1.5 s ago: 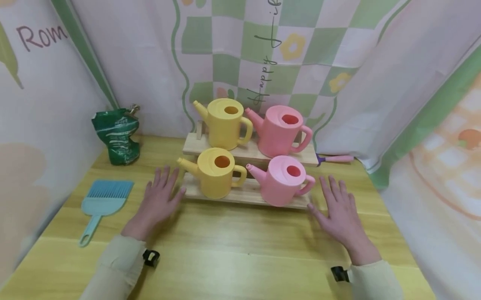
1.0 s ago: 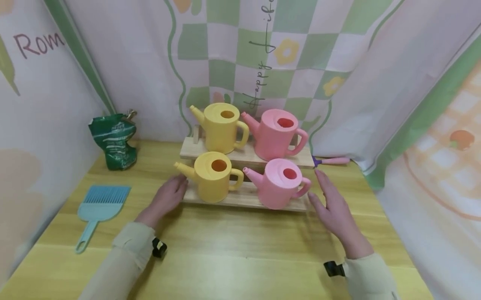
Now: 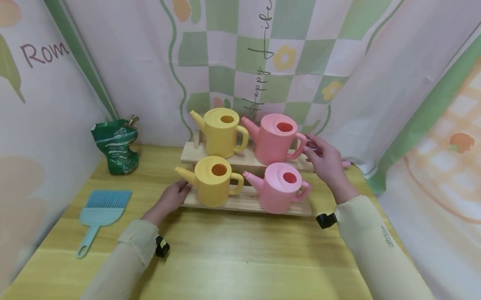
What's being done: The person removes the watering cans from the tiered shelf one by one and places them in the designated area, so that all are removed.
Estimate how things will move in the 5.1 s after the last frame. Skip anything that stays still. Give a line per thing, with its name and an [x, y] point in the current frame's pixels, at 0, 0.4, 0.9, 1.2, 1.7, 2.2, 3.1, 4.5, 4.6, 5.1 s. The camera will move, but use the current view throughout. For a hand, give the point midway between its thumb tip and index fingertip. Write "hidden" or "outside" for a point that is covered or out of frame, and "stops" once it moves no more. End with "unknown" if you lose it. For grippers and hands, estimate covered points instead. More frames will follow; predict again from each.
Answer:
coral pink watering can: [275, 138] [275, 139] [284, 134] [296, 132] [322, 130] [343, 137] [343, 162] [324, 173] [323, 173] [317, 169]
right hand: [314, 140] [312, 141] [320, 139] [333, 139] [361, 141] [381, 151] [377, 176] [354, 186] [355, 185] [364, 170]

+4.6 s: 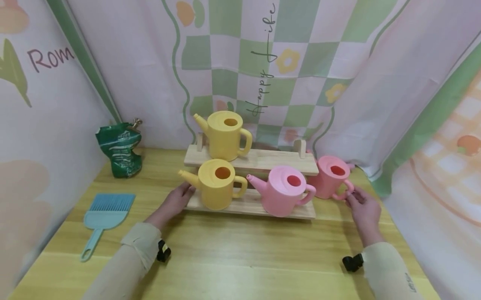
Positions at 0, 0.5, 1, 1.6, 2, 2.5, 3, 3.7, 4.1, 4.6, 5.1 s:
light yellow watering can: [224, 135] [224, 135] [224, 135] [224, 135] [224, 135] [224, 135] [224, 135] [227, 136] [236, 133] [254, 127] [278, 128]
right hand: [359, 188] [369, 173] [343, 156] [310, 143] [288, 137] [263, 137] [256, 140] [257, 143] [266, 139] [286, 136] [312, 137]

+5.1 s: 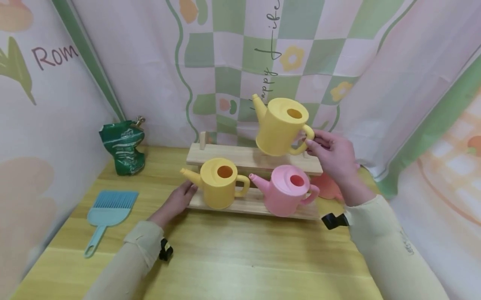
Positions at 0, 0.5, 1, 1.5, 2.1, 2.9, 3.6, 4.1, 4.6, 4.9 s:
light yellow watering can: [281, 127] [312, 131] [346, 143] [380, 151] [392, 167] [374, 181] stops
right hand: [316, 137] [349, 145] [383, 160] [418, 169] [427, 184] [403, 195] [396, 200] [395, 188] [350, 188] [334, 189]

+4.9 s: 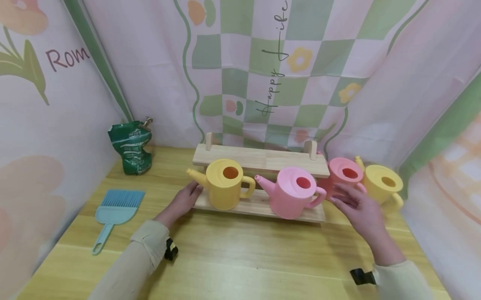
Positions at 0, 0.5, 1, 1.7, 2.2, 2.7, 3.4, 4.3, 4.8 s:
light pink watering can: [292, 193] [292, 193] [292, 192] [300, 196] [319, 201] [343, 204] [364, 211] [352, 216] [350, 216]
right hand: [342, 192] [331, 192] [329, 194] [338, 201] [360, 210] [385, 220] [406, 228] [387, 234] [388, 228]

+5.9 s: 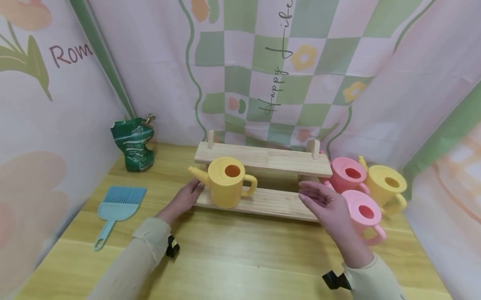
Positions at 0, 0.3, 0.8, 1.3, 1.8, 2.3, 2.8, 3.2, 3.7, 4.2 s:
golden yellow watering can: [226, 182] [226, 182] [226, 182] [226, 182] [225, 182] [228, 187] [243, 189] [268, 185] [296, 181] [346, 176]
right hand: [311, 191] [291, 192] [274, 189] [265, 186] [261, 188] [263, 197] [278, 203] [302, 203] [334, 204] [383, 204]

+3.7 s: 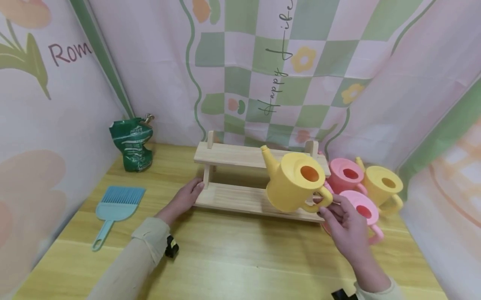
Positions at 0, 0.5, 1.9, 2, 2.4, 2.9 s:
golden yellow watering can: [295, 182] [344, 176] [417, 215] [416, 217] [408, 225] hidden
right hand: [333, 204] [381, 204] [458, 242] [456, 243] [446, 250] unknown

